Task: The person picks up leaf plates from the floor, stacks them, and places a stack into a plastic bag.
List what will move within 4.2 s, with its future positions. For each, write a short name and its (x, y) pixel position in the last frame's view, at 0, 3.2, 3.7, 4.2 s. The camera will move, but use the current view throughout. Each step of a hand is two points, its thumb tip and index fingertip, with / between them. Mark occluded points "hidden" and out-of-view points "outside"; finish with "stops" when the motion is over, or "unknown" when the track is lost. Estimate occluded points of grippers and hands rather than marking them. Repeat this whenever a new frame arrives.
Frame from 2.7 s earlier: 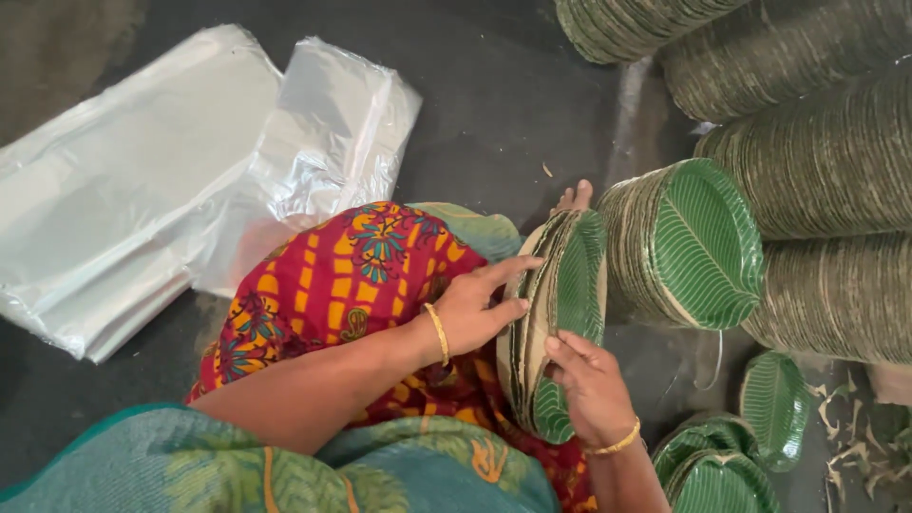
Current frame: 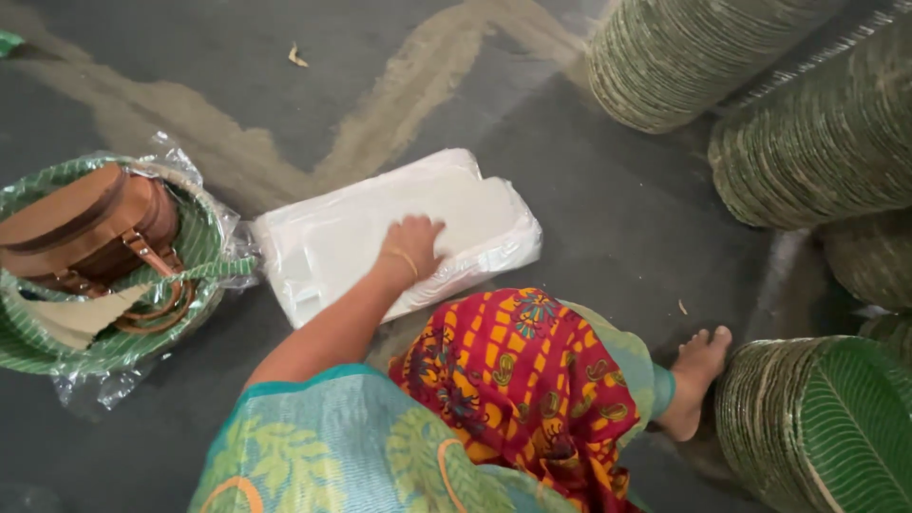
clear plastic bag: (463, 228) (452, 230) (473, 256) (598, 401)
left hand: (444, 252)/(441, 225) (406, 236)/(402, 208) (506, 254)/(503, 248) (621, 512)/outside

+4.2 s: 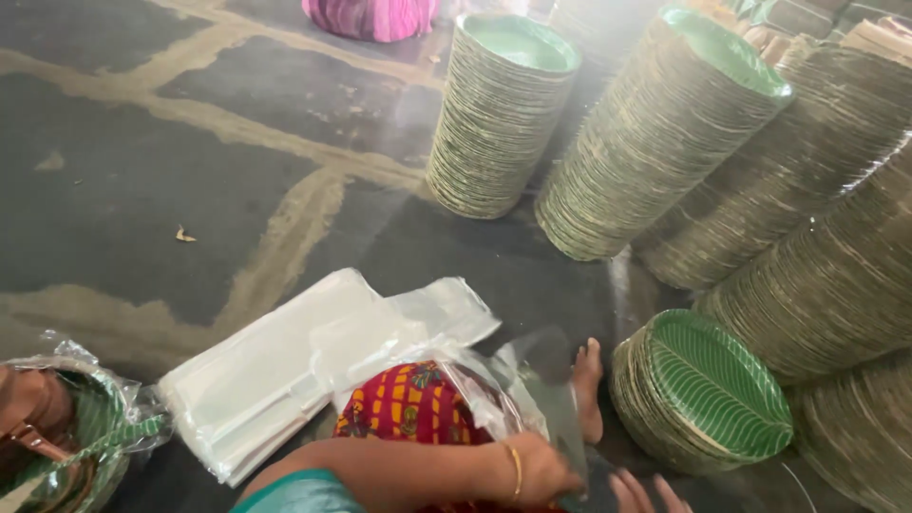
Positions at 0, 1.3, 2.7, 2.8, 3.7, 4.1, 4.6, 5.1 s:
clear plastic bag: (492, 396) (516, 403) (515, 453) (512, 453) (515, 448) (530, 461) (523, 453) (499, 432)
left hand: (555, 497)/(574, 494) (579, 396)/(575, 393) (566, 454)/(555, 442) (565, 446)/(563, 433) (562, 445)/(555, 436) (553, 447)/(540, 439) (558, 433)/(552, 427) (557, 288)/(549, 294)
right hand: (625, 497)/(622, 474) (589, 453)/(626, 421) (614, 462)/(615, 450) (617, 462)/(618, 450) (616, 461)/(619, 453) (616, 463)/(617, 457) (589, 439)/(606, 416) (532, 502)/(536, 484)

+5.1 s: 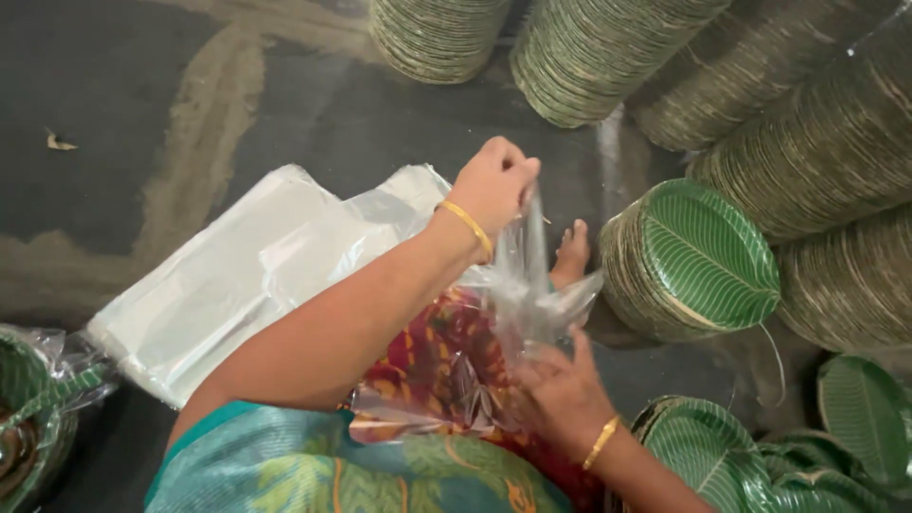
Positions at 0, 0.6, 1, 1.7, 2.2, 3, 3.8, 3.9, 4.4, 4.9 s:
stack of green leaf plates: (693, 465) (693, 465) (703, 497) (640, 427) (620, 476) outside hidden hidden hidden hidden
clear plastic bag: (477, 335) (540, 312) (643, 371) (608, 428) (564, 436) outside hidden hidden hidden hidden
stack of green leaf plates: (710, 252) (710, 252) (710, 252) (710, 252) (710, 252) (710, 252) (710, 252) (710, 252) (700, 218) (714, 222)
left hand: (536, 162)/(525, 171) (486, 245)/(511, 217) (596, 437)/(640, 439) (464, 352)/(486, 316) unknown
right hand: (517, 394)/(520, 376) (675, 301)/(686, 281) (747, 412)/(736, 401) outside outside outside outside (788, 370)/(799, 363) (639, 255)/(647, 253) (694, 261)/(692, 259)

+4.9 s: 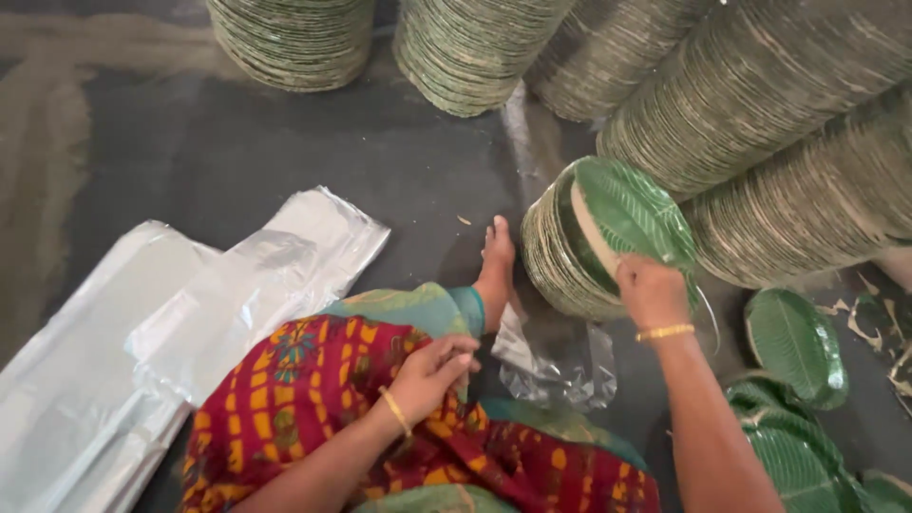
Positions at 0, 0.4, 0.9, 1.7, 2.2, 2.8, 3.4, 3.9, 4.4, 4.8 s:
stack of green leaf plates: (634, 228) (522, 429) (534, 481) (399, 361) (508, 385) outside (638, 504) (477, 395) (489, 410) (482, 418)
small bunch of green leaf plates: (798, 470) (798, 470) (798, 470) (798, 470) outside outside (709, 505) (777, 494) outside outside
left hand: (464, 360)/(474, 352) (496, 420)/(499, 351) (514, 471)/(512, 387) (248, 357)/(230, 304) (433, 406)/(427, 336) (628, 510)/(650, 447) (557, 460)/(559, 388) (377, 408)/(372, 359) (413, 375)/(400, 332) (441, 354)/(407, 343)
right hand: (622, 262)/(620, 260) (534, 432)/(515, 417) (521, 467)/(502, 430) (525, 439)/(520, 412) (734, 490)/(737, 498) outside (675, 498)/(665, 483) (698, 454)/(718, 432) (463, 453)/(474, 389) (466, 456)/(474, 394)

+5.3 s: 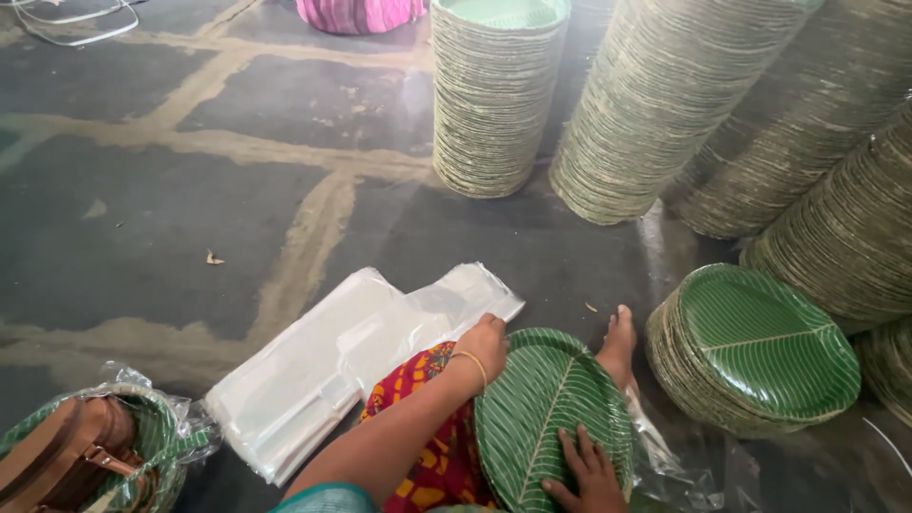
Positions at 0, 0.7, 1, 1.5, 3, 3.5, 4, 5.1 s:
stack of green leaf plates: (553, 420) (545, 397) (524, 394) (492, 415) (516, 388) (567, 337) (557, 329) (534, 330)
green leaf plate: (767, 342) (767, 342) (767, 342) (767, 342) (767, 342) (708, 264) (694, 259) (562, 295)
left hand: (505, 344)/(500, 334) (455, 355)/(454, 356) (458, 313)/(458, 277) (512, 338)/(492, 329) (457, 316)/(463, 297) (514, 325)/(520, 305) (513, 323)/(519, 301) (513, 321)/(510, 296)
right hand: (546, 484)/(561, 429) (632, 441)/(661, 420) (642, 408)/(658, 393) (604, 422)/(607, 412) (632, 395)/(634, 391) (688, 306)/(692, 304) (682, 309)/(683, 296) (576, 375)/(568, 358)

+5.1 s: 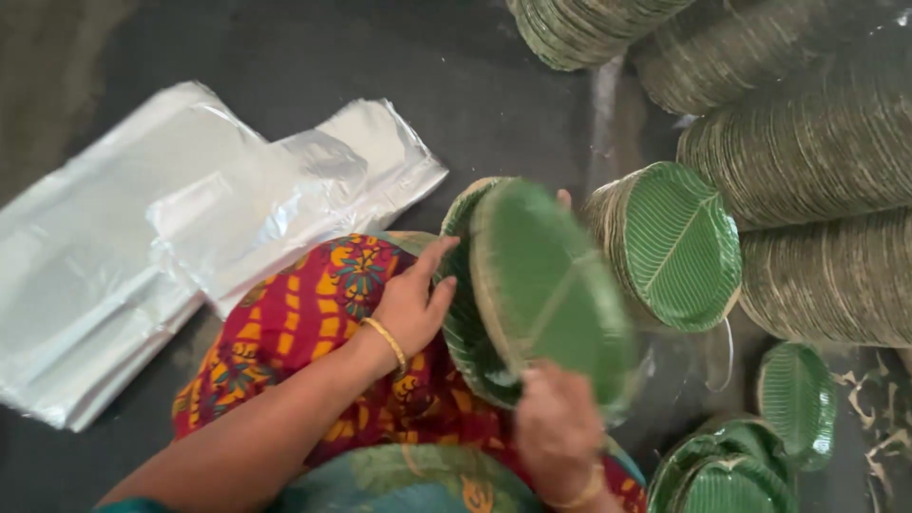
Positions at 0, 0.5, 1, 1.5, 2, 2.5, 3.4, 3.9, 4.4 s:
clear plastic bag: (606, 389) (606, 389) (606, 389) (606, 389) (606, 389) (601, 347) (548, 310) (589, 249) (464, 352)
stack of green leaf plates: (477, 296) (568, 334) outside outside outside outside outside outside outside
left hand: (451, 280)/(451, 237) (473, 309)/(467, 246) (603, 486)/(598, 434) (613, 495)/(598, 459) (540, 354)/(531, 339) (525, 224)/(516, 230) (502, 273)/(487, 267) (471, 326)/(468, 322) (378, 351)/(378, 338)
right hand: (533, 388)/(531, 372) (511, 428)/(510, 383) (580, 503)/(611, 468) outside outside outside outside outside outside/(606, 509)

